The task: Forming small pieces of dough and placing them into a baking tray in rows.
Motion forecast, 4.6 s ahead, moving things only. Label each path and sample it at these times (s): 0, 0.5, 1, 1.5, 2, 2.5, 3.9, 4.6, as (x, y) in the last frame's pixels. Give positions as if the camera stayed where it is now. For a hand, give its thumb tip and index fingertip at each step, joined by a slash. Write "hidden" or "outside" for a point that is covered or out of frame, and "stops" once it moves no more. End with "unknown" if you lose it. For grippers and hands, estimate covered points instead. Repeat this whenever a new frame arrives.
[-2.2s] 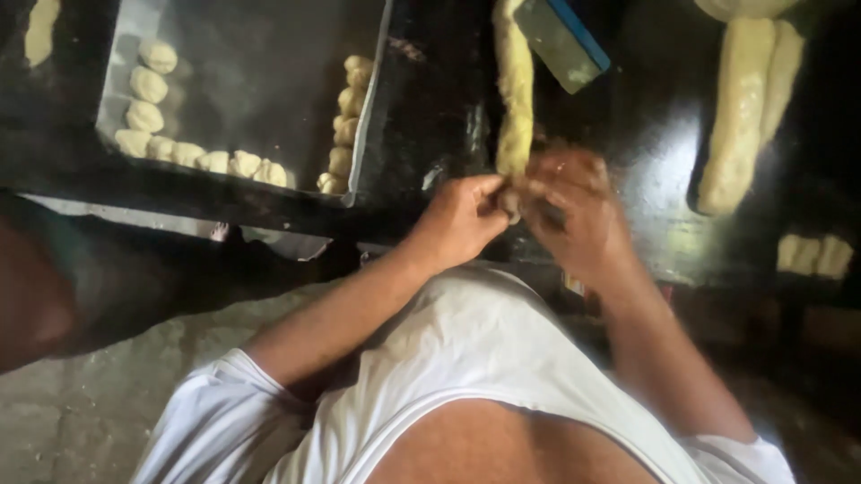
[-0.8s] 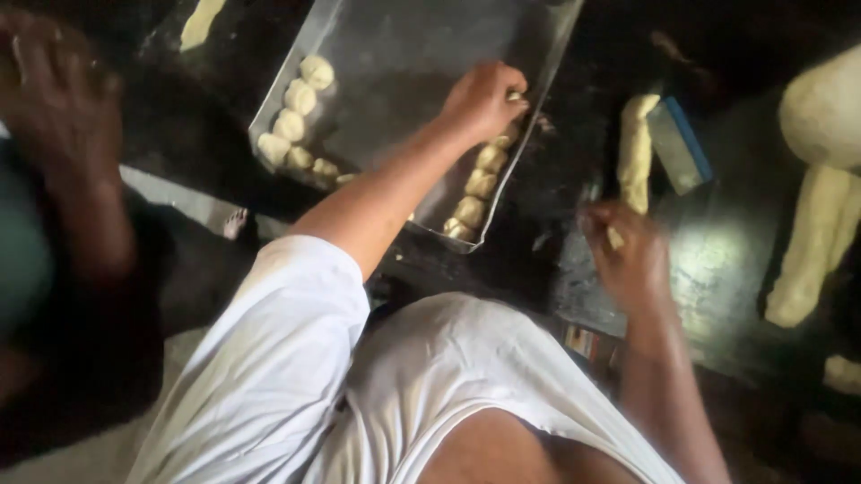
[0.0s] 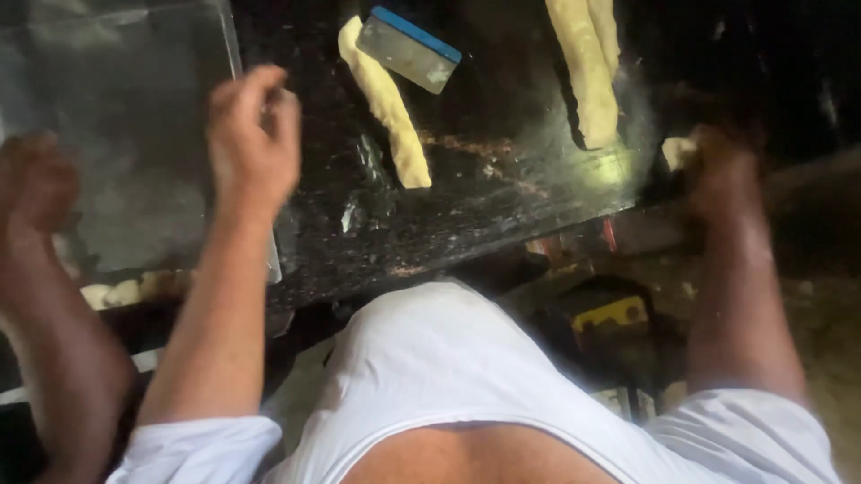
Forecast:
small dough piece: (681, 152) (438, 208) (396, 228) (417, 224) (383, 231) (411, 214) (360, 248) (209, 93)
left hand: (285, 99)/(277, 75) (439, 219)/(441, 202) (403, 239)/(401, 224) (411, 241)/(417, 225) (362, 217)/(386, 212) (401, 238)/(386, 247) (215, 252)/(193, 222) (198, 95)/(172, 78)
right hand: (707, 151)/(695, 135) (585, 160)/(580, 151) (629, 86)/(630, 87) (421, 214)/(433, 202) (395, 248)/(385, 226) (423, 221)/(418, 208) (351, 259)/(347, 234) (341, 168)/(323, 162)

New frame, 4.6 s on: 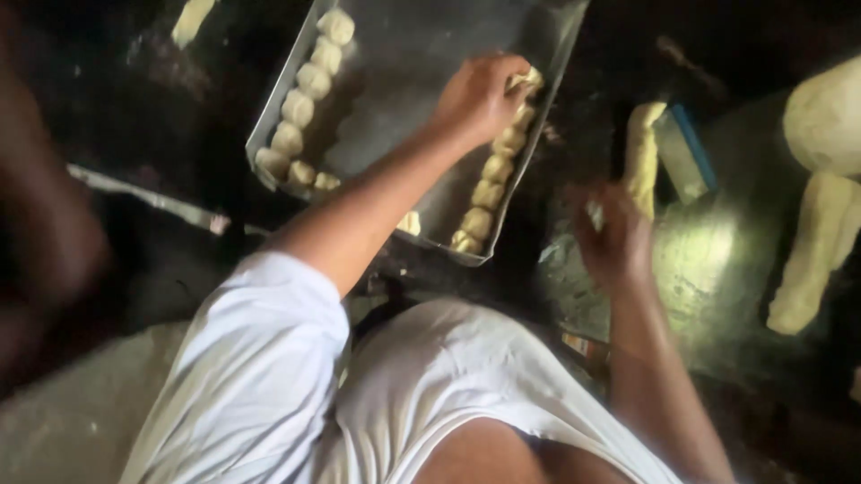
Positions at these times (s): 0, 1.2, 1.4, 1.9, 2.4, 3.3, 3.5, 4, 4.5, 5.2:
small dough piece: hidden (854, 396) (815, 400) (629, 295) (632, 307) (648, 299) (641, 302) (660, 316) (647, 299) (569, 258)
left hand: (528, 81)/(524, 57) (631, 194)/(644, 173) (662, 314)/(666, 294) (610, 302)/(610, 286) (615, 313)/(613, 282) (626, 302)/(639, 287) (630, 294)/(634, 283) (645, 322)/(630, 307) (642, 305)/(647, 295) (538, 256)/(535, 230)
right hand: (583, 208)/(576, 195) (845, 403)/(855, 398) (801, 396)/(811, 386) (845, 306)/outside (794, 331)/(780, 324) (625, 321)/(652, 300) (625, 318)/(639, 309) (648, 315)/(650, 303) (641, 328)/(659, 319) (583, 256)/(583, 248)

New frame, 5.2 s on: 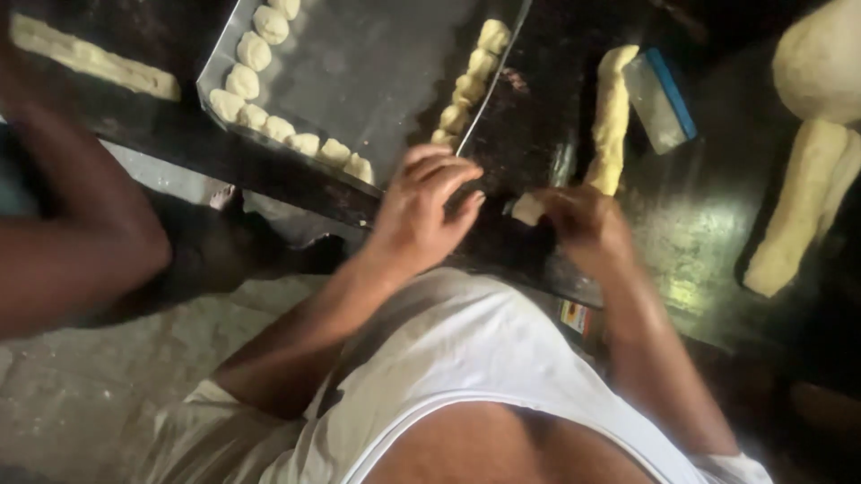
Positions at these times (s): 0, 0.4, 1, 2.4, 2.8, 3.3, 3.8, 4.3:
long thin dough strip: (611, 121) (611, 121) (611, 121) (602, 153) (659, 129) (773, 191) (788, 331) (760, 316)
small dough piece: (527, 208) (520, 175) outside (504, 9) stops
left hand: (480, 196)/(475, 168) (413, 209)/(407, 205) (407, 206)/(397, 209) (528, 246)/(539, 223) (603, 184)/(601, 136) (670, 150)/(695, 137) (739, 295)/(757, 289) (714, 300)/(740, 282)
right hand: (545, 209)/(545, 200) (533, 173)/(532, 161) outside (600, 91)/(611, 76) (715, 124)/(752, 98) outside outside (828, 353)/outside

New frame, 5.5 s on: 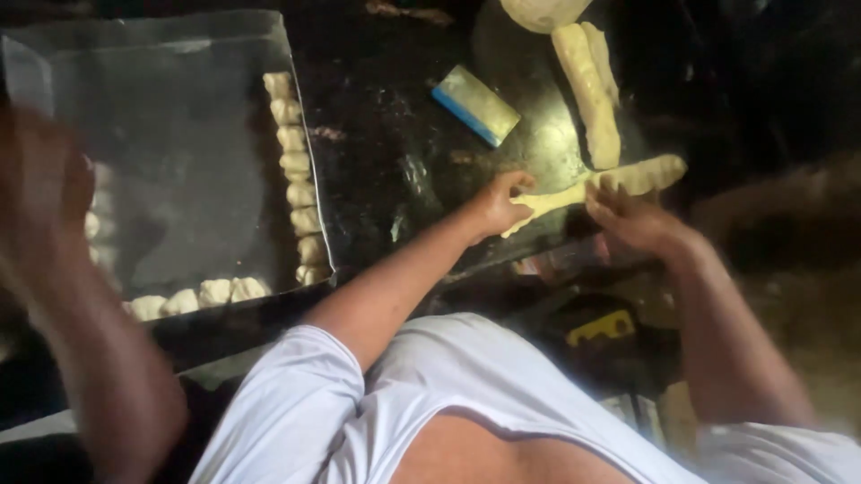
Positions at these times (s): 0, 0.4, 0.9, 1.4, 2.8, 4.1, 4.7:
long thin dough strip: (592, 188) (582, 192) (569, 200) (543, 204) (532, 213) hidden hidden
dough scraper with blue handle: (476, 106) (476, 106) (476, 106) (476, 106) (481, 107) (648, 179) (694, 147)
left hand: (527, 216)/(528, 187) (517, 219)/(509, 178) (496, 221)/(495, 203) (446, 236)/(444, 221) (432, 243)/(427, 228) (442, 226)/(436, 213) (432, 220)/(427, 208)
right hand: (587, 210)/(593, 178) (542, 231)/(550, 194) (508, 244)/(518, 199) (464, 267)/(464, 218) (486, 106)/(499, 98) (648, 184)/(656, 174) (698, 150)/(710, 147)

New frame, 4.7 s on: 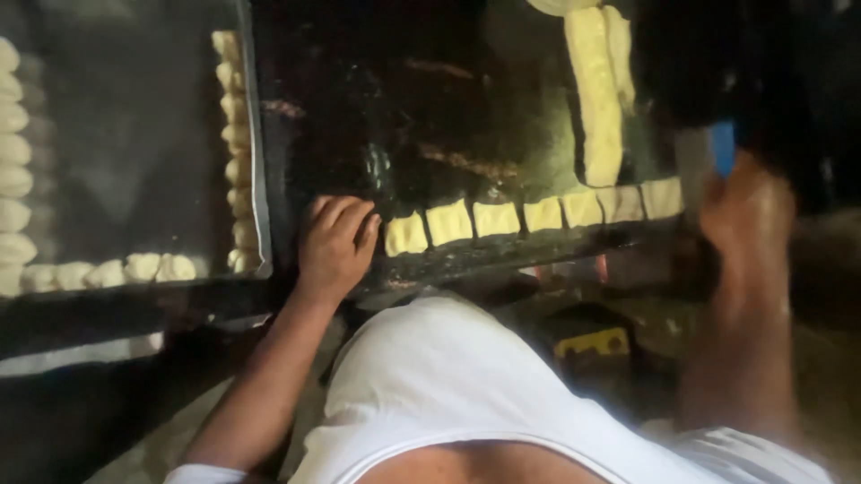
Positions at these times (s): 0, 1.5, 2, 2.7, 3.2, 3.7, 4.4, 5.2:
dough scraper with blue handle: (705, 161) (322, 114) stops
small dough piece: (405, 234) (349, 235) (373, 225) (360, 201) (393, 210) (421, 209) (419, 216) (405, 189)
left hand: (374, 214)/(369, 200) (345, 245)/(351, 224) (365, 233)/(366, 220) (352, 204)/(357, 198) (381, 233)/(387, 227) (383, 245)/(388, 237) (405, 237)/(413, 210) (289, 248)/(274, 203)
right hand: (712, 165)/(729, 161) (692, 177)/(681, 156) (530, 204)/(522, 195) (404, 262)/(386, 254) (397, 209)/(403, 195) (427, 207)/(426, 200) (435, 256)/(421, 238) (428, 164)/(425, 159)

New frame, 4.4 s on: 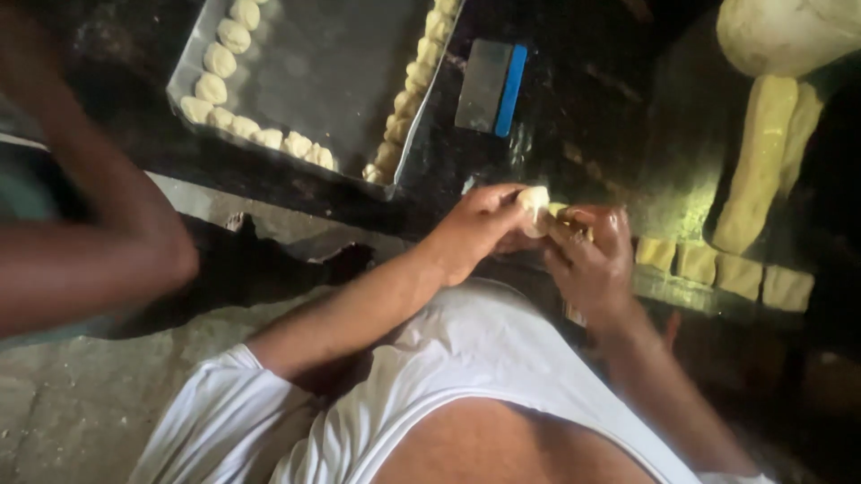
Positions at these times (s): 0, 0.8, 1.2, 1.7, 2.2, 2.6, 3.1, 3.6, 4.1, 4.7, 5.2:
small dough piece: (534, 208) (525, 183) (491, 90) outside hidden hidden hidden hidden hidden hidden hidden
small dough piece: (559, 221) (559, 221) (559, 221) (559, 221) (559, 221) (486, 230) (471, 211) (496, 213) (530, 213) (510, 214) (494, 208)
left hand: (531, 212)/(545, 193) (436, 174)/(444, 131) (357, 185)/(358, 158) (365, 221)/(366, 195) (418, 206)/(424, 189) (478, 238)/(483, 217) (467, 223)/(472, 204) (479, 199)/(487, 190) (514, 228)/(506, 193) (494, 210)/(497, 200) (407, 170)/(408, 138)
right hand: (547, 242)/(547, 217) (560, 168)/(556, 164) (499, 83)/(504, 73) outside (571, 216)/(590, 205) (503, 207)/(498, 197) (485, 201)/(501, 184) (497, 238)/(498, 220) (543, 204)/(547, 188) (513, 197)/(510, 184) (533, 193)/(531, 186)

